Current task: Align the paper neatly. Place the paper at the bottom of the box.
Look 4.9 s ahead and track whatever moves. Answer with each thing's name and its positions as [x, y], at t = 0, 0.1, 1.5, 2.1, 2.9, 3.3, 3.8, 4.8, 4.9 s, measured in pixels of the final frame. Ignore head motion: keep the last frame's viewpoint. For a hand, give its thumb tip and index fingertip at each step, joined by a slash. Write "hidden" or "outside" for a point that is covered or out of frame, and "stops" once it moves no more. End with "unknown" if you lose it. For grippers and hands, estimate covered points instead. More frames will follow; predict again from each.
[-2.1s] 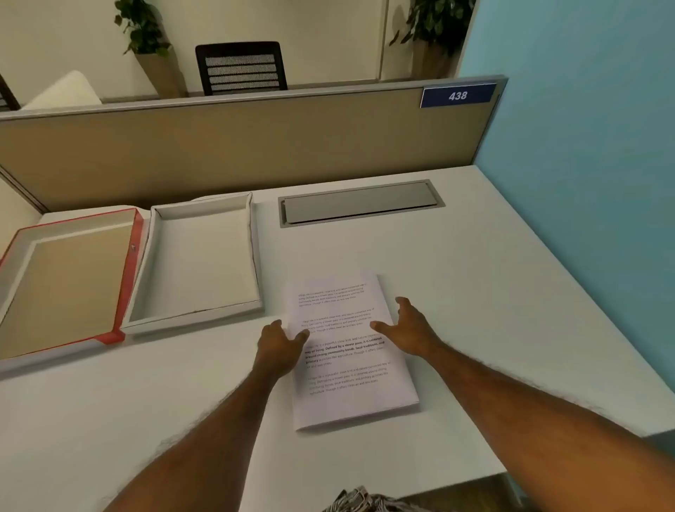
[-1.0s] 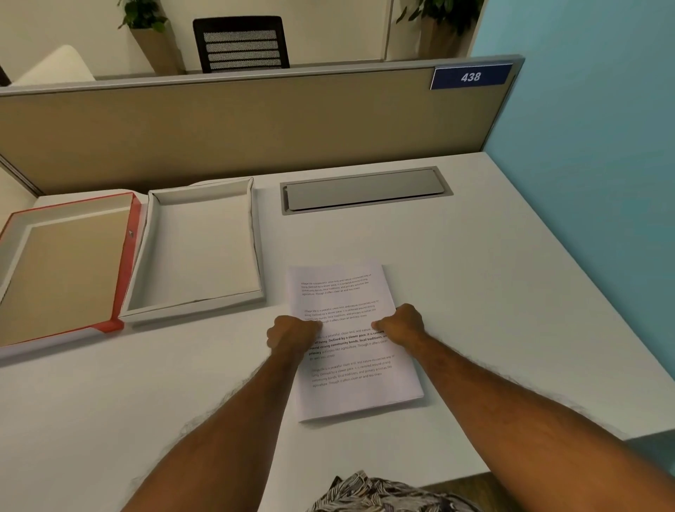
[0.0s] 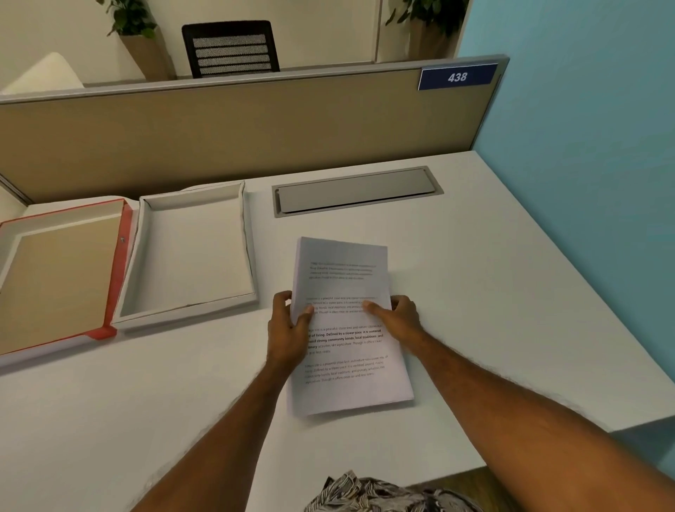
stack of printed white paper: [346, 325] [347, 321] [340, 283] [340, 285] [325, 277] [297, 297] [238, 294] [188, 248] [190, 248]
left hand: [310, 305]/[298, 297] [311, 304]/[299, 294] [265, 220]/[285, 234] [297, 290]/[284, 272] [278, 287]/[276, 282] [243, 295]/[248, 302] [181, 285]/[188, 295] [156, 240]/[151, 247] [158, 245]/[153, 249]
right hand: [363, 304]/[375, 303] [365, 299]/[369, 296] [405, 204]/[394, 221] [381, 280]/[387, 256] [367, 272]/[371, 262] [335, 275]/[338, 270] [271, 271]/[276, 268] [217, 232]/[228, 231] [218, 233]/[229, 232]

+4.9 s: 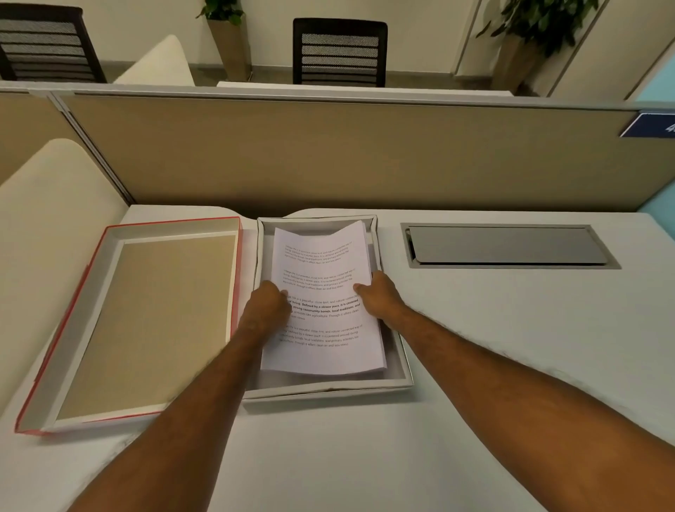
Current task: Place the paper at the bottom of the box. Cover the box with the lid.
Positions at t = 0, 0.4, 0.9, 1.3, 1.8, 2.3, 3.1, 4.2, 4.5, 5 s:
red-edged box lid: [150, 318] [150, 318] [150, 318] [150, 318] [150, 318] [150, 318] [129, 291] [210, 266] [257, 247] [312, 263]
left hand: [287, 290]/[280, 294] [291, 313]/[284, 313] [312, 319]/[288, 294] [268, 349]/[229, 317] [153, 377]/[90, 356] [115, 413]/[6, 433] [86, 371]/[16, 367] [139, 362]/[179, 355] [193, 337]/[202, 325] [240, 316]/[228, 299]
right hand: [356, 286]/[362, 282] [350, 302]/[365, 283] [352, 308]/[372, 279] [315, 355]/[334, 319] [225, 398]/[246, 339] [198, 431]/[217, 374] [109, 410]/[166, 330] [134, 267]/[173, 189] [279, 277]/[336, 220] [372, 333]/[411, 287]

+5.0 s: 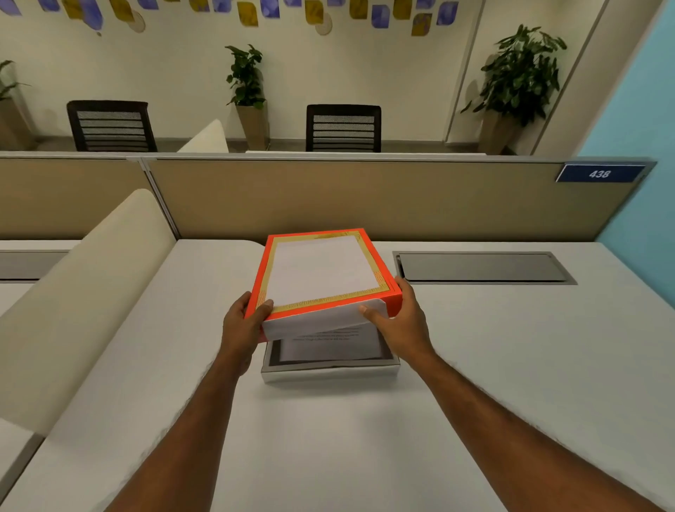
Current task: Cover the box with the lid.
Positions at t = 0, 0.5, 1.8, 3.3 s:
red-edged box lid: [321, 272] [329, 274] [328, 303] [328, 308]
left hand: [269, 300]/[260, 292] [280, 293]/[271, 289] [281, 349]/[264, 334] [301, 304]/[284, 285]
right hand: [362, 306]/[390, 278] [371, 308]/[391, 288] [385, 339]/[394, 328] [357, 303]/[369, 285]

